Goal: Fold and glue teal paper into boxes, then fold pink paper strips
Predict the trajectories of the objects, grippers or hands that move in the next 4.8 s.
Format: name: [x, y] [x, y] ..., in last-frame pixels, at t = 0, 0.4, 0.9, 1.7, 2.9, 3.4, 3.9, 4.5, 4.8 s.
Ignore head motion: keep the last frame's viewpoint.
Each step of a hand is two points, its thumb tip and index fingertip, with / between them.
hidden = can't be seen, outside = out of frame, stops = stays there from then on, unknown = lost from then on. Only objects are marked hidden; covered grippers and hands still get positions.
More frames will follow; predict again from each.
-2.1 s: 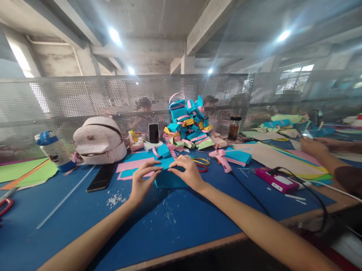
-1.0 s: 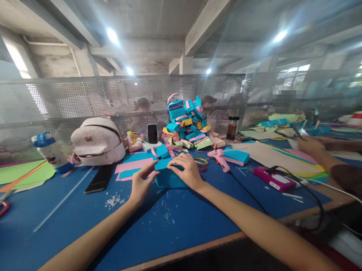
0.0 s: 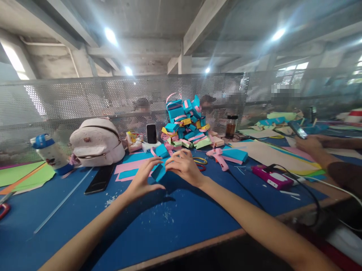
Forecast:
folded teal paper box: [160, 172] [160, 174] [156, 181] [159, 174] [156, 178] [159, 180] [160, 180] [161, 170] [162, 174]
left hand: [165, 186]/[163, 165] [162, 190]/[163, 171] [161, 197]/[153, 191] [162, 185]/[156, 186] [160, 191]/[154, 186] [161, 192]/[158, 183] unknown
right hand: [167, 168]/[165, 170] [161, 174]/[160, 178] [164, 175]/[162, 182] [164, 180]/[163, 183] [159, 188]/[161, 181] [160, 179]/[159, 172] [160, 180]/[162, 175] [163, 171]/[168, 172] [165, 174]/[169, 174]

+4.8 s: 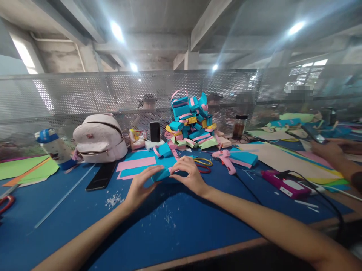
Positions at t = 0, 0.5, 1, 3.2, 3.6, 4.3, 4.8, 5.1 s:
pink hot glue gun: [225, 157] [225, 157] [225, 157] hidden [198, 181] [186, 182] stops

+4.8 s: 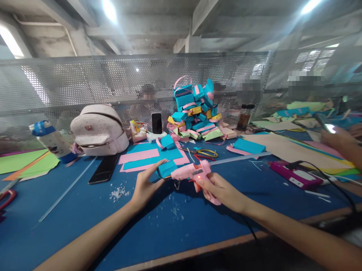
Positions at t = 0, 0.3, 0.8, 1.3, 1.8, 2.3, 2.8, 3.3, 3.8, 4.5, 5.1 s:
pink hot glue gun: [196, 174] [196, 174] [200, 174] [203, 174] [206, 173] [210, 173] [213, 174] stops
right hand: [195, 177]/[197, 192] [195, 176]/[199, 192] [199, 177]/[203, 192] [202, 176]/[206, 192] [204, 175]/[210, 192] [208, 175]/[214, 191] [211, 176]/[219, 193] [212, 177]/[221, 194] [214, 179]/[224, 194] [212, 180]/[219, 194] [211, 180]/[217, 194]

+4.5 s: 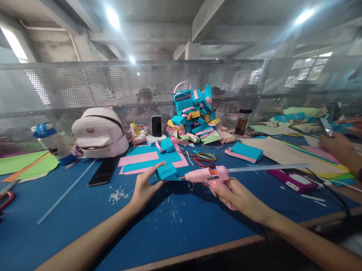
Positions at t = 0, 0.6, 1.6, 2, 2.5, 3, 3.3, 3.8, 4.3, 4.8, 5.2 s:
pink hot glue gun: [212, 177] [211, 177] [226, 146] [229, 152] stops
right hand: [210, 183]/[217, 197] [209, 182]/[215, 197] [221, 149]/[223, 152] [225, 157]/[225, 158] [230, 157]/[235, 164] [187, 184]/[184, 167] [184, 176]/[186, 175] [185, 174]/[186, 175] [184, 175]/[186, 175] stops

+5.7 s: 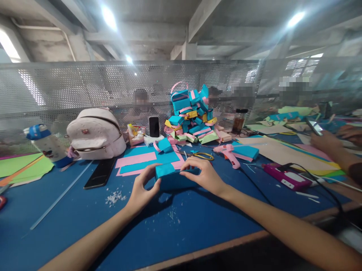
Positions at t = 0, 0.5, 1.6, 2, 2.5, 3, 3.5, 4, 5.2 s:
folded teal paper box: [170, 175] [171, 177] [166, 167] [163, 160] [163, 167] [165, 169] [165, 168] [165, 167] [170, 170]
left hand: [161, 178]/[162, 165] [165, 180]/[167, 173] [159, 167]/[159, 161] [157, 161]/[156, 154] [159, 176]/[159, 165] [161, 180]/[162, 165] [162, 180]/[162, 163] [164, 180]/[163, 162] [163, 181]/[166, 170]
right hand: [180, 171]/[183, 173] [181, 172]/[183, 173] [171, 161]/[172, 161] [169, 155]/[170, 155] [172, 163]/[172, 161] [173, 167]/[171, 165] [173, 164]/[172, 164] [174, 163]/[173, 164] [173, 172]/[166, 160]

